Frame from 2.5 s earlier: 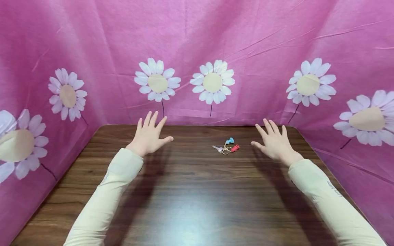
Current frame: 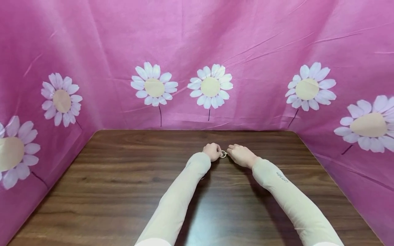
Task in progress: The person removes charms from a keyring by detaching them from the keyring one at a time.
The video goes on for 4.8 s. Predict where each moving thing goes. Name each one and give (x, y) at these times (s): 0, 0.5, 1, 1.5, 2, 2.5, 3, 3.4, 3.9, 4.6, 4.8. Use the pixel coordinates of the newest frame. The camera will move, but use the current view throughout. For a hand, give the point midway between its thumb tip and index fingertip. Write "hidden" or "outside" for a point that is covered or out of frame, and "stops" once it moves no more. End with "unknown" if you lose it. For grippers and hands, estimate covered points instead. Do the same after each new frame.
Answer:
gold keyring with key and blue charm: (223, 154) (224, 151) (222, 154) (214, 159) (212, 161) (212, 161) (217, 161) (215, 160) (213, 161) (214, 161) (210, 162)
left hand: (226, 156) (226, 149) (223, 152) (221, 156) (218, 153) (218, 149) (217, 153) (219, 155) (219, 154) (217, 154) (215, 155)
right hand: (234, 156) (231, 151) (228, 152) (224, 153) (220, 153) (221, 153) (223, 153) (223, 153) (221, 152) (219, 151) (217, 152)

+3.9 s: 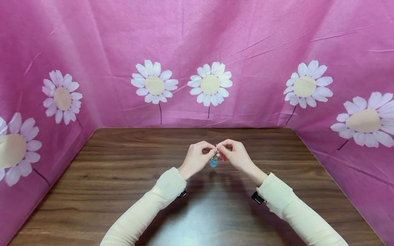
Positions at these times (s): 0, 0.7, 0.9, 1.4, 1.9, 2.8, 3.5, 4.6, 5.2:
gold keyring with key and blue charm: (214, 157) (215, 157) (211, 158) (211, 156) (213, 160) (209, 156) (207, 152) stops
left hand: (220, 150) (218, 151) (216, 151) (215, 149) (217, 149) (214, 150) (209, 144) (211, 148) (210, 144)

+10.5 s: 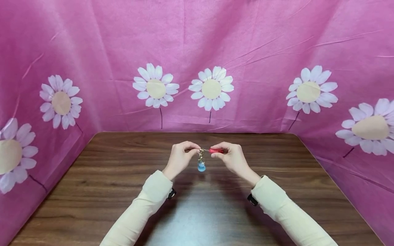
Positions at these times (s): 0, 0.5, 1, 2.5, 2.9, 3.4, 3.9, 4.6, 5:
gold keyring with key and blue charm: (201, 159) (201, 158) (193, 152) (197, 163) (198, 162) (198, 160) (200, 160) (206, 160) (206, 158)
red charm: (216, 150) (215, 152) (224, 155) (227, 153) (228, 153) (227, 155) (227, 155) (227, 155) hidden
left hand: (203, 150) (202, 149) (190, 142) (199, 153) (200, 154) (199, 151) (202, 150) stops
right hand: (215, 152) (215, 153) (225, 156) (231, 155) (231, 153) (225, 149) (210, 157) stops

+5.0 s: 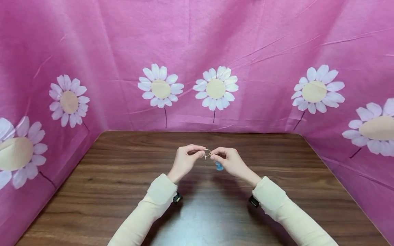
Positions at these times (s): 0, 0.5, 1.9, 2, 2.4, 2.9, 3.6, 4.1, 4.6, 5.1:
gold keyring with key and blue charm: (211, 156) (209, 157) (215, 159) (215, 158) (215, 154) (215, 156) (217, 159) (218, 159) (217, 160) (216, 163)
left hand: (209, 151) (210, 155) (216, 152) (215, 150) (212, 148) (216, 151) (218, 155) (218, 156) (217, 154) (214, 156)
right hand: (214, 158) (216, 158) (217, 156) (217, 155) (219, 151) (218, 150) (218, 152) (221, 153) (219, 153) (217, 160)

